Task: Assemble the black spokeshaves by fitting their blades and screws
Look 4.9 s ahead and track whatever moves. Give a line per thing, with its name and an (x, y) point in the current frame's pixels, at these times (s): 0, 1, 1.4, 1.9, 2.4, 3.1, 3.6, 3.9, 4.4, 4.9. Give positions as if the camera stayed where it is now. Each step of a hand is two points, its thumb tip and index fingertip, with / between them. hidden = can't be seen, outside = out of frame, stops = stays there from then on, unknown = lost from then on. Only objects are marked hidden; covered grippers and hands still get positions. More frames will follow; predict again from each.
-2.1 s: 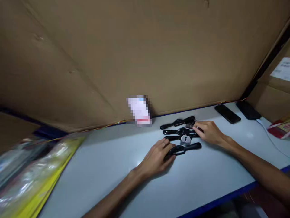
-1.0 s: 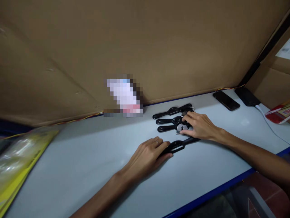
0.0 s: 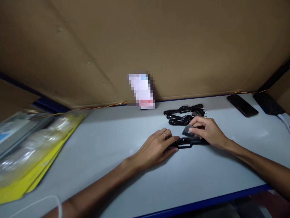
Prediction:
black spokeshave: (184, 143) (176, 150) stops
slotted steel blade: (188, 131) (176, 145) stops
left hand: (176, 147)/(179, 140) (168, 150)/(168, 148) (167, 150)/(171, 144) (167, 150)/(172, 142) (166, 150)/(172, 142) (165, 151)/(171, 143) stops
right hand: (189, 130)/(190, 129) (178, 142)/(178, 145) (177, 141)/(177, 145) (178, 141)/(178, 145) (199, 112)/(199, 117) (196, 135)/(195, 138) (198, 133)/(195, 137) (194, 133)/(193, 138) (188, 135)/(186, 137) (206, 109)/(208, 111)

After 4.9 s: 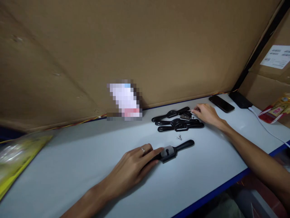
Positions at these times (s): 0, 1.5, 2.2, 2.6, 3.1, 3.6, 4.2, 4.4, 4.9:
slotted steel blade: (167, 151) (177, 142) hidden hidden hidden hidden hidden hidden hidden
left hand: (156, 159)/(164, 149) (157, 157)/(157, 156) (156, 158)/(160, 153) (157, 158)/(162, 149) (157, 157)/(159, 154) (157, 158)/(159, 155) (157, 158)/(160, 152) (157, 157)/(163, 146) (157, 158)/(163, 147)
right hand: (193, 111)/(194, 112) (168, 149)/(164, 141) (173, 154)/(166, 148) (168, 153)/(165, 147) (171, 143)/(169, 148) (170, 158)/(162, 149) (169, 143)/(168, 143) (168, 148)/(167, 148) (166, 147)/(169, 150)

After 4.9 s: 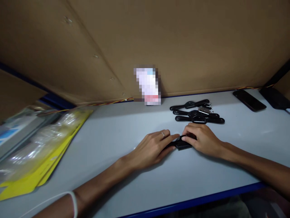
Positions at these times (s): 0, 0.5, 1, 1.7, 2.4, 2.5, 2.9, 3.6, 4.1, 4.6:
small silver screw: hidden hidden (194, 129) (189, 124) (181, 139) (181, 139) (180, 138) (181, 138) (181, 138) hidden
left hand: (174, 145)/(180, 137) (174, 145)/(179, 138) (174, 145)/(179, 137) (174, 145)/(177, 143) (174, 145)/(176, 143) stops
right hand: (183, 137)/(185, 140) (183, 137)/(185, 141) (197, 125)/(198, 127) (192, 125)/(187, 128) (183, 135)/(182, 142) (183, 135)/(182, 141) (182, 136)/(182, 142) (182, 136)/(181, 143) (183, 135)/(185, 139) (185, 134)/(186, 140)

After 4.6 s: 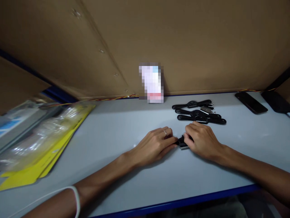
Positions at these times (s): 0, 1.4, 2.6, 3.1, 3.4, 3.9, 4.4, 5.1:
left hand: (176, 144)/(176, 143) (176, 144)/(177, 143) (176, 144)/(179, 140) (176, 145)/(182, 135) (176, 145)/(182, 137) (177, 145)/(178, 141) stops
right hand: (186, 133)/(188, 139) (184, 132)/(189, 142) (187, 129)/(194, 139) (186, 131)/(193, 142) (186, 130)/(193, 141) (185, 136)/(194, 147) (186, 133)/(192, 143) (186, 135)/(192, 146)

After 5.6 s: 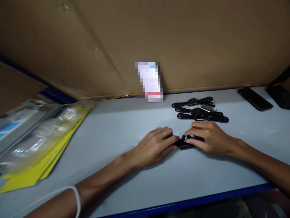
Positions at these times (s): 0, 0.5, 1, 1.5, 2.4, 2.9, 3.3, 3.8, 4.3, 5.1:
black spokeshave: (185, 143) (184, 144) (184, 144) (162, 118) (152, 117) (141, 114) stops
black spokeshave: (203, 117) (203, 117) (203, 117) (203, 117) (199, 122) (194, 131) (197, 135) (197, 139) (195, 140) (195, 141)
black spokeshave: (197, 111) (197, 111) (197, 111) (197, 111) (195, 117) (188, 124) stops
small silver screw: (186, 138) (176, 128) (168, 121) (163, 115) (149, 113) (141, 111) stops
left hand: (177, 145)/(178, 141) (176, 144)/(177, 141) (174, 143)/(179, 140) (149, 119)/(154, 117) (167, 124)/(172, 122) (172, 128)/(176, 120) (176, 138)/(181, 132) (178, 144)/(181, 135) (175, 141)/(180, 136) (175, 141)/(180, 136)
right hand: (186, 140)/(185, 139) (185, 139)/(190, 140) (184, 135)/(188, 137) (219, 102)/(217, 106) (197, 118)/(195, 114) (193, 125)/(191, 124) (194, 128)/(191, 126) (196, 124)/(192, 126) (195, 131)/(188, 129) (195, 132)/(188, 131)

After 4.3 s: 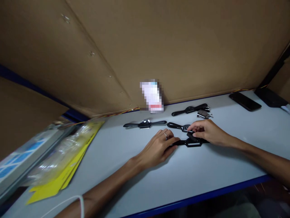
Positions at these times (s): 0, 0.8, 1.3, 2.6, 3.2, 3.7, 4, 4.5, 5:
slotted steel blade: (203, 114) (203, 114) (203, 114) (203, 114) (203, 113) (202, 116) (202, 116) (191, 132) (191, 137)
black spokeshave cap plate: (192, 136) (193, 139) (192, 139) (193, 142) stops
right hand: (193, 134)/(187, 133) (193, 135)/(187, 135) (193, 136)/(189, 138) (211, 115)/(208, 113) (202, 115)/(203, 112) (202, 120)/(203, 114) (202, 116)/(200, 113) (194, 129)/(188, 130) (192, 135)/(190, 137)

